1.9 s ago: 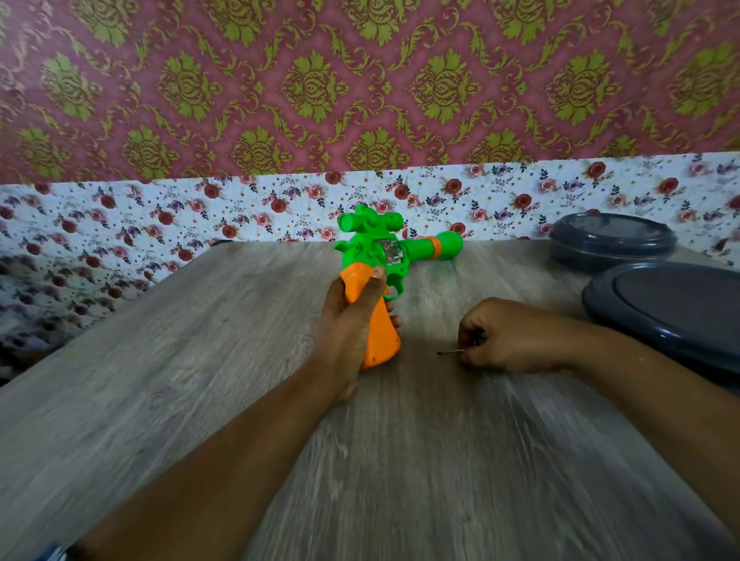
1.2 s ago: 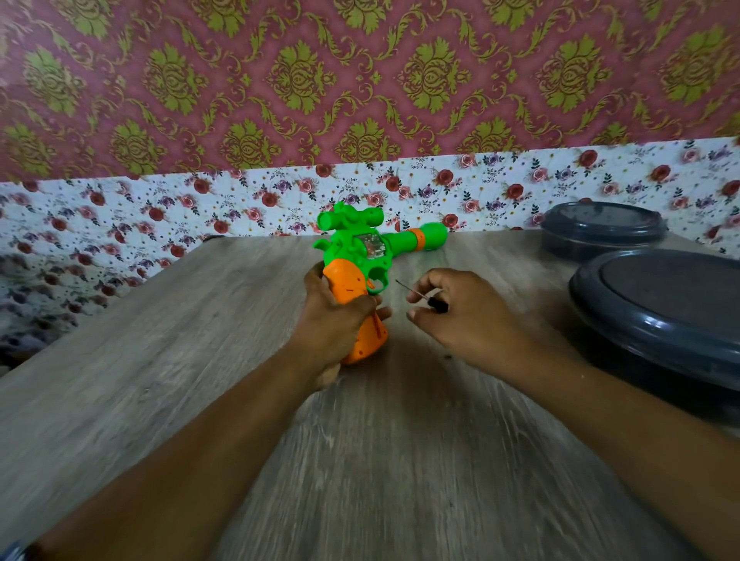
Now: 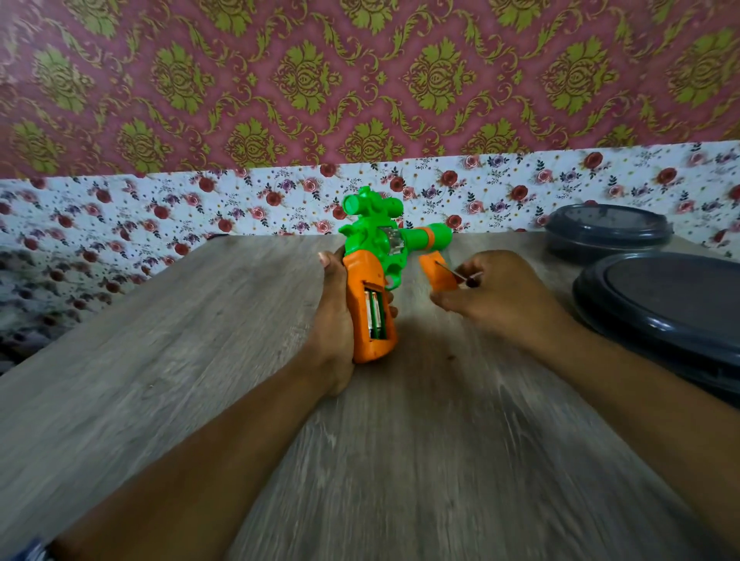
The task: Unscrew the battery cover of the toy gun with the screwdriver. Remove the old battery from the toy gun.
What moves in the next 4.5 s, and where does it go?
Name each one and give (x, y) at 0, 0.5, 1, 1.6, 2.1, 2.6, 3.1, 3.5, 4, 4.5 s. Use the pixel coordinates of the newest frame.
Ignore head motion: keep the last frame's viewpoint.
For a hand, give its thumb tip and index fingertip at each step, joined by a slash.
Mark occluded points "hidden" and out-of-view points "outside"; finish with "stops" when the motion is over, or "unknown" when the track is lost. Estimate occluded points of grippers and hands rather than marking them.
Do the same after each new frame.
green and orange toy gun: (376, 254) (372, 255) (366, 253) (367, 252) (360, 253) (361, 246) (371, 252) stops
small black screwdriver: (467, 279) (470, 311) (449, 275) (406, 269) (394, 266) (384, 243) (397, 303) (407, 294) (462, 276) (468, 312)
orange battery cover: (437, 272) (450, 315) stops
black and copper AA battery: (380, 315) (376, 316) (372, 313) (372, 313) (369, 316) (372, 313) (371, 313) (375, 311) (431, 323) (451, 328)
left hand: (327, 250)/(383, 264) (336, 260)/(367, 265) (339, 260)/(355, 262) (327, 262)/(365, 265) (337, 260)/(363, 260) (347, 256)/(357, 241) (342, 259)/(363, 256) (347, 259)/(362, 252) (347, 260)/(360, 258) (347, 263)/(361, 259)
right hand: (428, 293)/(450, 295) (448, 319)/(473, 319) (426, 282)/(424, 279) (382, 274)/(370, 275) (367, 266)/(368, 270) (363, 245)/(364, 247) (377, 305)/(362, 263) (377, 311)/(383, 295) (427, 306)/(434, 300) (454, 344)/(465, 327)

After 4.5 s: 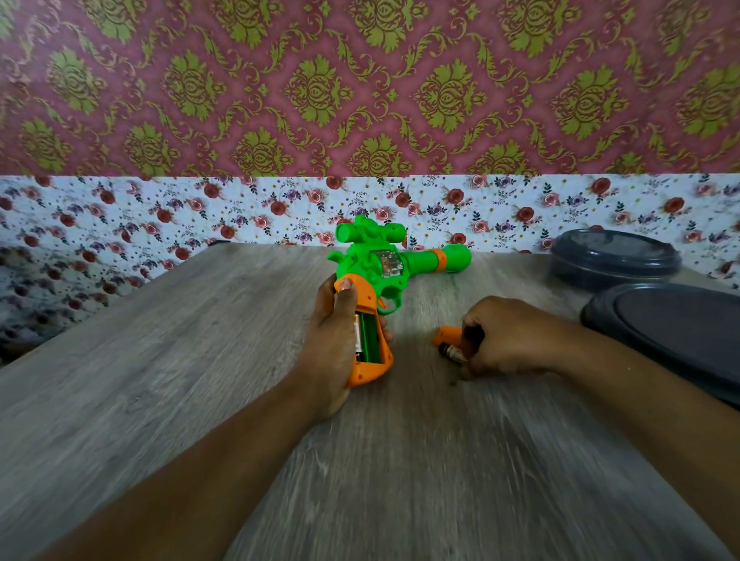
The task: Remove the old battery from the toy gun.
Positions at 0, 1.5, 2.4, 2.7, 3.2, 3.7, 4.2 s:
small black screwdriver: (472, 335) (395, 268) (397, 274) (421, 251) (405, 310) (455, 313) (465, 336)
black and copper AA battery: (363, 338) (367, 338) (362, 335) (362, 334) (369, 339) (435, 342) (476, 364)
left hand: (349, 279)/(363, 275) (342, 271)/(375, 290) (367, 287)/(376, 276) (364, 299)/(368, 278) (375, 286)/(385, 289) (333, 271)/(379, 291) (338, 272)/(374, 290)
right hand: (455, 369)/(467, 351) (378, 264)/(377, 275) (380, 267)/(377, 276) (405, 252)/(396, 264) (368, 327)/(360, 316) (440, 337)/(453, 329) (456, 371)/(473, 345)

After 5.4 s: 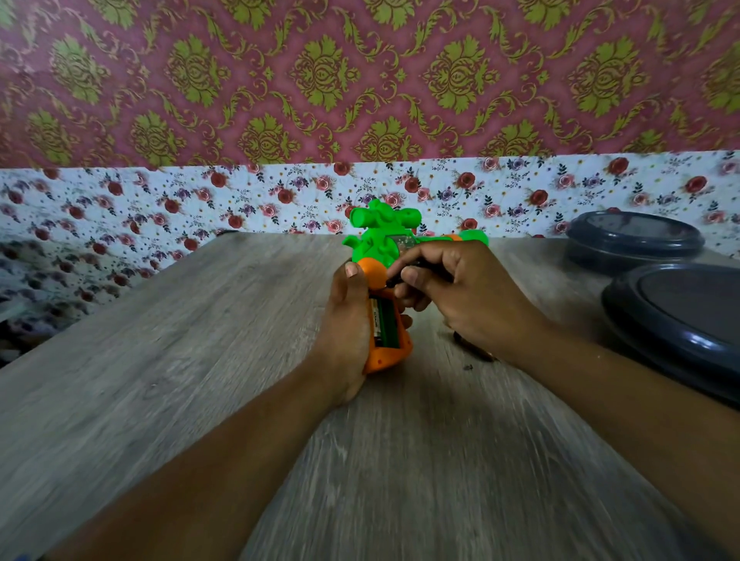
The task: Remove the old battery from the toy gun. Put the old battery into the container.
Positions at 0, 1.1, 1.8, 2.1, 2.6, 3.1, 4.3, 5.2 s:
green and orange toy gun: (383, 254) (386, 257) (394, 257) (384, 271) (386, 281) (381, 286) stops
small black screwdriver: (414, 270) (435, 288) (449, 325) (456, 342) (467, 371) (459, 397) (487, 416) (487, 416)
black and copper AA battery: (377, 322) (381, 317) (530, 352) (527, 357) stops
left hand: (353, 258)/(388, 269) (388, 283)/(375, 262) (376, 268)/(381, 266) (394, 278)/(387, 295) (390, 307)/(372, 325) (389, 305)/(363, 330) (667, 300)/(634, 268) (594, 250)/(603, 216)
right hand: (399, 269)/(385, 276) (410, 302)/(392, 296) (470, 313)/(532, 317) (512, 333)/(538, 330) (460, 366)/(433, 358) (443, 405)/(442, 380) outside/(736, 329) (652, 256)/(669, 249)

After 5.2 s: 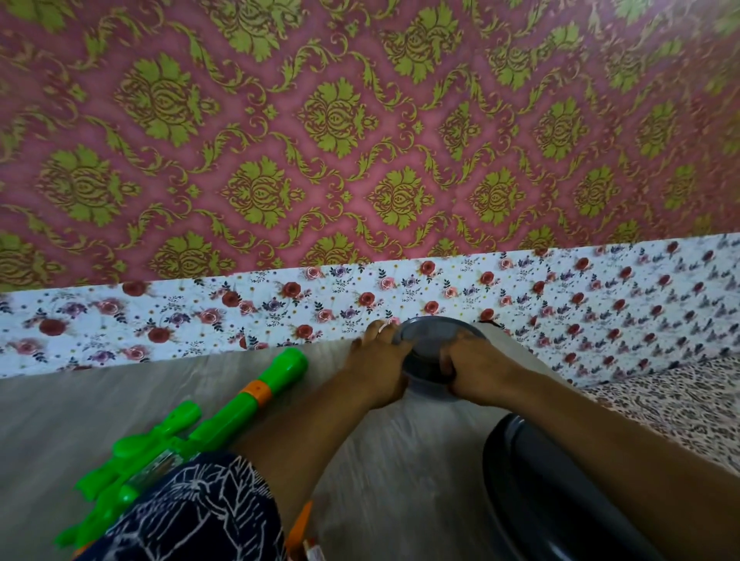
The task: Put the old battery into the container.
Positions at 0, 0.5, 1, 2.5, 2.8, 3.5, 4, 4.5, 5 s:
black and copper AA battery: outside outside outside outside outside outside outside outside (340, 426)
black and copper AA battery: outside outside outside outside outside outside outside outside (374, 408)
small clear round container: (436, 376) (401, 439) (364, 456) (367, 438) (371, 434) (360, 437) (365, 454) stops
small gray round lid: (435, 342) (390, 392) (365, 400) (355, 377) (382, 365) (379, 369) (400, 376) stops
left hand: (405, 373)/(412, 332) (372, 444)/(381, 397) (317, 465)/(304, 454) (351, 475)/(329, 392) (352, 473)/(340, 397) (348, 484)/(336, 403) (241, 552)/(273, 523) outside/(295, 538) (336, 441)/(341, 418)
right hand: (449, 380)/(456, 384) (404, 402)/(425, 414) (317, 447)/(367, 400) (333, 383)/(354, 344) (384, 362)/(400, 352) (353, 389)/(360, 359) (290, 555)/(293, 528) outside/(317, 546) (392, 409)/(390, 403)

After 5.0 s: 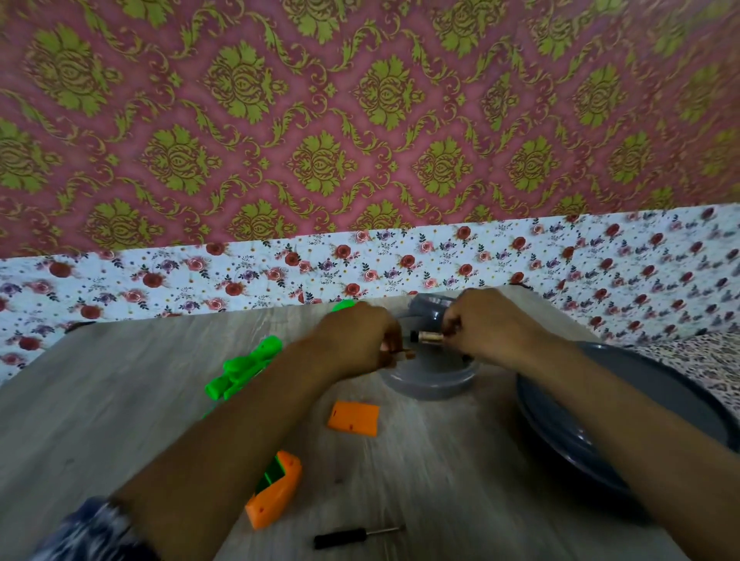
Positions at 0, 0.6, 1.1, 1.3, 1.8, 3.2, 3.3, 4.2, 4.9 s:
black and copper AA battery: (400, 352) (411, 360) (421, 367) (421, 367) hidden hidden hidden hidden hidden
small clear round container: (429, 368) (429, 368) (434, 362) (433, 363) (426, 377) (428, 375) (428, 376) (428, 376) (442, 362)
small gray round lid: (439, 308) (439, 308) (444, 304) (443, 308) (428, 330) (425, 347) (424, 348) (421, 341) (439, 327)
left hand: (399, 361)/(400, 346) (403, 350)/(397, 335) (423, 357)/(390, 303) (433, 381)/(388, 313) (419, 383)/(384, 315) (399, 307)/(383, 300) (398, 312)/(375, 307) (380, 316)/(378, 339) (426, 357)/(421, 336)
right hand: (444, 337)/(441, 334) (428, 340)/(428, 335) (446, 316)/(449, 306) (449, 328)/(447, 308) (408, 361)/(402, 323) (415, 319)/(405, 291) (409, 317)/(406, 294) (438, 307)/(436, 324) (484, 353)/(472, 358)

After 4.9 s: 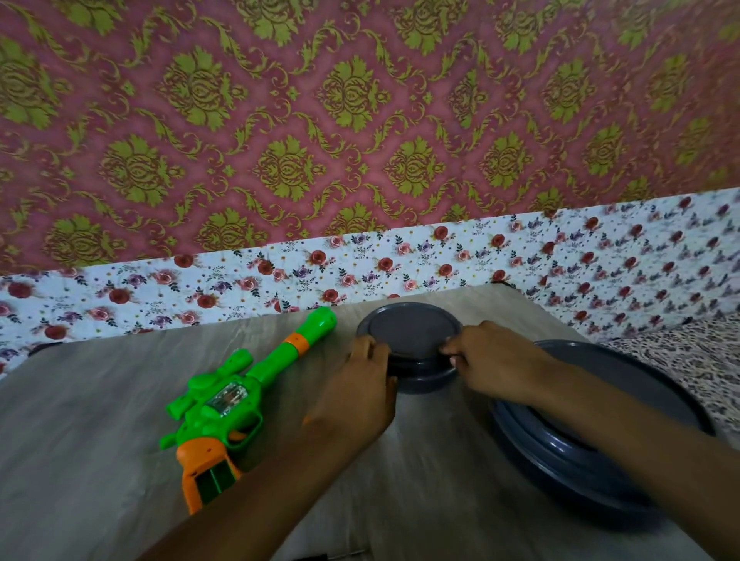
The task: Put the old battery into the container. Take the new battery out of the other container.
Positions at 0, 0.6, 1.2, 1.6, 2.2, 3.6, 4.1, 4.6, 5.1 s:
small clear round container: (413, 368) (442, 330) (436, 335) stops
small gray round lid: (409, 332) (438, 304) stops
large clear round container: (595, 474) (595, 474) (541, 471) (493, 489) (493, 475) (496, 449) (488, 449) (493, 446) (495, 447)
large gray round lid: (607, 411) (607, 411) (567, 436) (496, 448) (489, 450) (550, 381) (571, 388) stops
left hand: (395, 364)/(392, 341) (443, 349)/(432, 310) (495, 504)/(430, 391) (496, 534)/(404, 407) (493, 515)/(384, 393) (510, 541)/(405, 398) (462, 500)/(466, 443) (462, 480)/(473, 443) (452, 463)/(467, 452)
right hand: (456, 356)/(445, 362) (477, 321)/(465, 290) (472, 374)/(488, 331) (419, 381)/(432, 380) (436, 480)/(478, 453) (519, 393)/(526, 353) (497, 431)/(489, 431) (478, 429)/(472, 396) (532, 496)/(505, 502)

